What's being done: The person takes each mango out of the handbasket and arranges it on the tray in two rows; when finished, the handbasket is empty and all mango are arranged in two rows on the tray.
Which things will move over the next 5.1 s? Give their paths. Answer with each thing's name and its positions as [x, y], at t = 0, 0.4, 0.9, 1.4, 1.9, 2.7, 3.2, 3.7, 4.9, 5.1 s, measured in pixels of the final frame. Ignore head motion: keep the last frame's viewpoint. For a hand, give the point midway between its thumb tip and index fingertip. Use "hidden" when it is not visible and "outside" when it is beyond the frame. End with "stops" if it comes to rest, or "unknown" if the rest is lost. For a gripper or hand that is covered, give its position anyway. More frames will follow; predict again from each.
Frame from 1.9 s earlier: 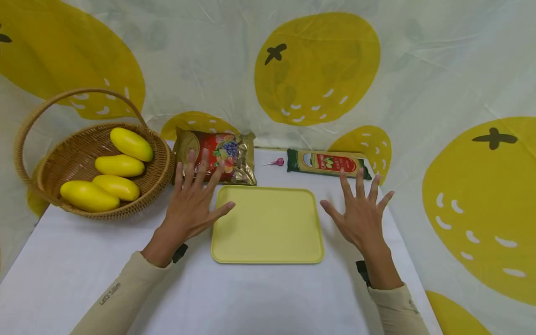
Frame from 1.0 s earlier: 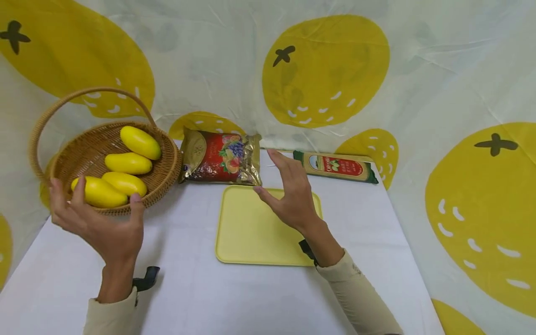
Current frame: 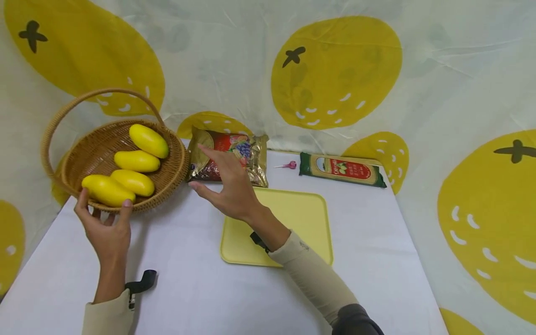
yellow mango: [108, 191] [108, 191] [108, 191] [108, 191] [107, 193] [118, 181] [135, 177] [170, 175] [253, 192] [255, 194]
right hand: [199, 166] [165, 170] [127, 179] [110, 183] [104, 188] [120, 175] [141, 169] [176, 166] [257, 186] [258, 190]

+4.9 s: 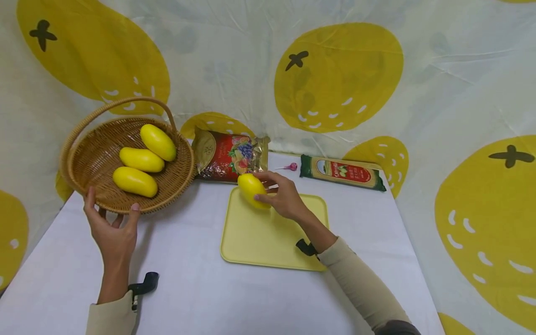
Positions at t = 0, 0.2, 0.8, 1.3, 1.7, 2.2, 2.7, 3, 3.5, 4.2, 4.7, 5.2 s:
right hand: [258, 186] [258, 189] [253, 194] [252, 195] [252, 191] [219, 169] [175, 151] [160, 146] [153, 140] [152, 138] [153, 140] [156, 145]

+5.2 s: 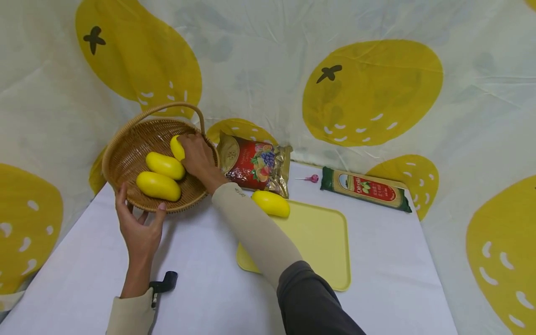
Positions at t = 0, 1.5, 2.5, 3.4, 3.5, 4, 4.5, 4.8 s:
yellow mango with greenish tip: [179, 149] [181, 161] [237, 184] [287, 201] [292, 201] [313, 206] [326, 211] [327, 215]
right hand: [183, 147] [182, 155] [240, 180] [291, 196] [296, 197] [317, 200] [328, 205] [329, 209]

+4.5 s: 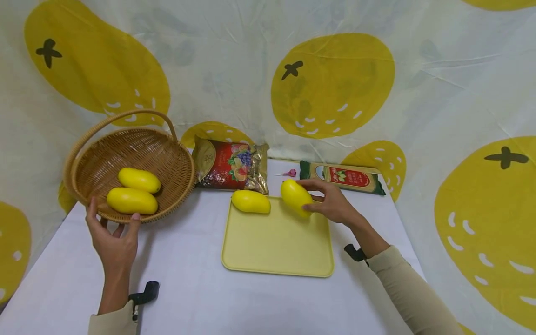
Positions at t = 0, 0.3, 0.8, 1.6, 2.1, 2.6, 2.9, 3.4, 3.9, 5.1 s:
right hand: [304, 196] [306, 199] [305, 202] [297, 195] [266, 197] [227, 196] [204, 189] [174, 186] [157, 184] [131, 192]

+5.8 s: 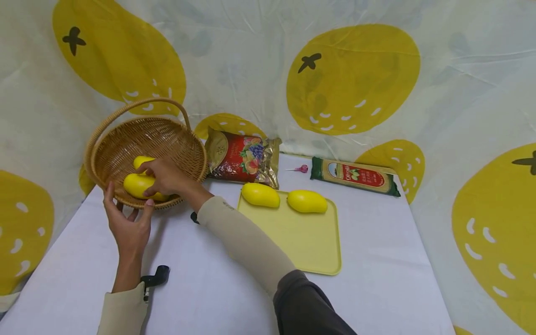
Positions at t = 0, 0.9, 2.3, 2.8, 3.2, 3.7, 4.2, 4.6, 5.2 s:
yellow mango: [146, 188] [146, 188] [157, 174] [175, 177] [198, 184] [225, 197] [243, 209] [251, 218] [256, 223]
right hand: [141, 184] [145, 185] [161, 168] [179, 172] [203, 180] [230, 194] [249, 206] [255, 215] [257, 221]

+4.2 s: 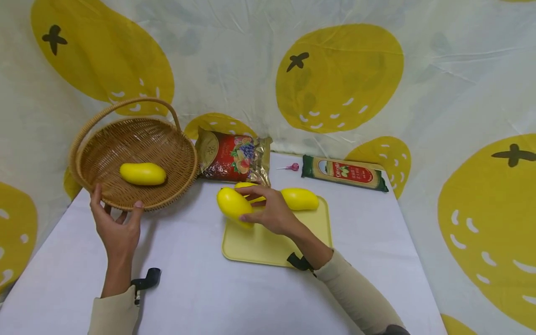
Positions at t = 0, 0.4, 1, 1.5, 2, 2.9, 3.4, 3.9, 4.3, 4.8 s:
yellow mango: [235, 207] [243, 216] [249, 221] stops
right hand: [242, 205] [248, 214] [250, 220] [248, 214] [231, 197] [184, 179] [162, 174] [142, 171] [135, 170] [136, 169]

